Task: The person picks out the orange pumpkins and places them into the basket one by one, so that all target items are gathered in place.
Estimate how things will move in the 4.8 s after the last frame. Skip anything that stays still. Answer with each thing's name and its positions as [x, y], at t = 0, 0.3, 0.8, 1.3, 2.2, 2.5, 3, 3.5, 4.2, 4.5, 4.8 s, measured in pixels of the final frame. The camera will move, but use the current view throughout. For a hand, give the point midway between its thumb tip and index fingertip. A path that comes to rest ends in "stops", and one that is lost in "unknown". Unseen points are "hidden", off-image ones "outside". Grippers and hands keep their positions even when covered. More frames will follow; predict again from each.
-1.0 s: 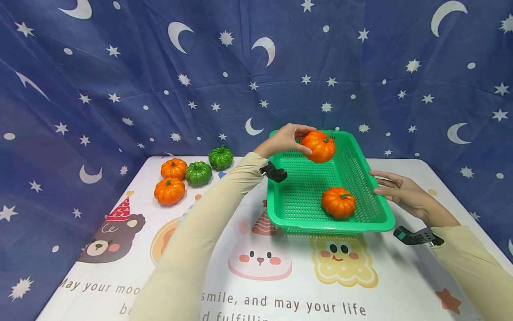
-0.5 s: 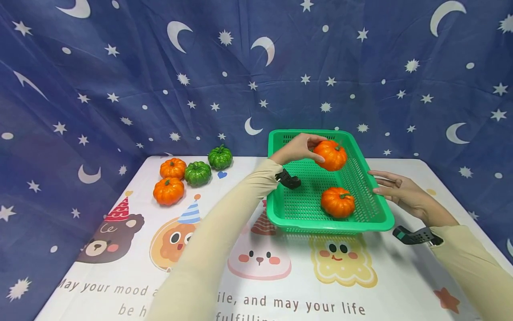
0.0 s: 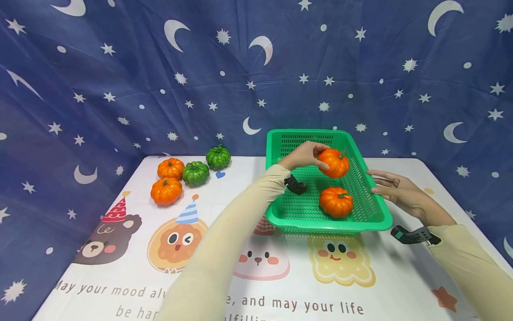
small orange pumpkin: [333, 163] [335, 165] [338, 168] [331, 172] [328, 175] [327, 175] [329, 177] stops
left hand: [330, 159] [331, 160] [334, 163] [329, 167] [326, 169] [324, 170] [324, 172] [326, 175] [329, 170] [331, 166] [332, 161]

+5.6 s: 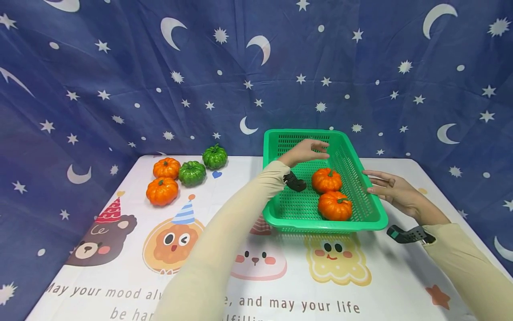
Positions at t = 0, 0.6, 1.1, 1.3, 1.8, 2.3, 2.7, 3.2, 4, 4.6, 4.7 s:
left hand: [329, 151] [322, 148] [312, 142] [307, 139] [291, 137] [273, 138] [253, 140] [223, 145] [192, 149] [178, 157] [177, 158]

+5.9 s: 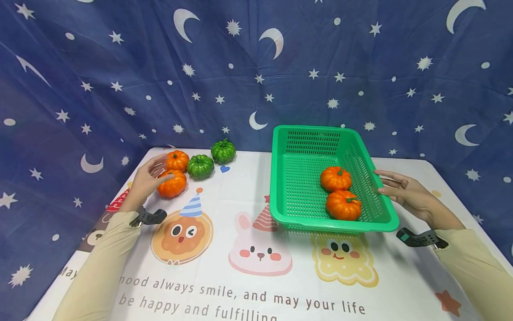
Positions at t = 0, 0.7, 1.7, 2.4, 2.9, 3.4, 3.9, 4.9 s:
left hand: [170, 165] [167, 170] [169, 180] [166, 182] [166, 182] [166, 181] stops

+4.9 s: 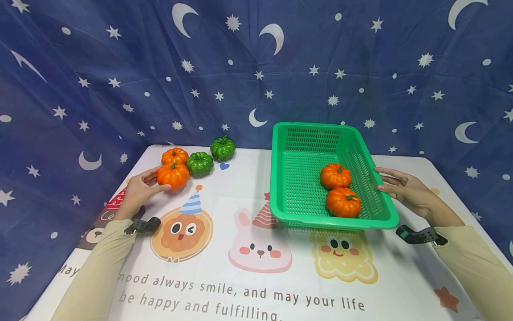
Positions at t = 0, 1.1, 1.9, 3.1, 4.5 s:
small orange pumpkin: [173, 177] [188, 157] [209, 154] [245, 153] [302, 165]
left hand: [166, 175] [180, 157] [201, 154] [238, 150] [298, 158]

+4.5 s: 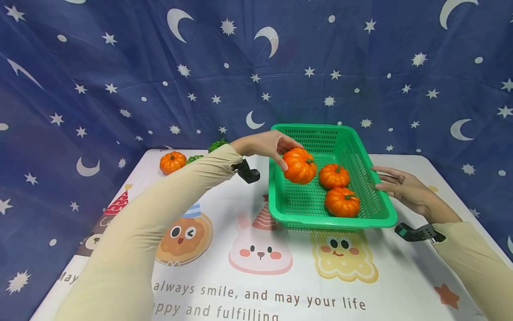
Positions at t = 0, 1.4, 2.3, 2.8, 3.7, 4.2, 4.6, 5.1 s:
small orange pumpkin: [299, 166] [311, 184] [309, 187] [308, 189] [305, 188] [305, 188] [301, 190] [300, 189]
left hand: [295, 159] [310, 178] unknown

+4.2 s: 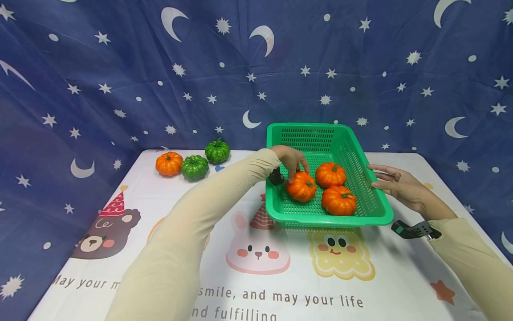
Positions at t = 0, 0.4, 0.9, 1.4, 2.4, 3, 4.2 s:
left hand: [300, 178] [300, 179] [304, 174] [303, 165] [280, 142] [262, 135] [218, 126]

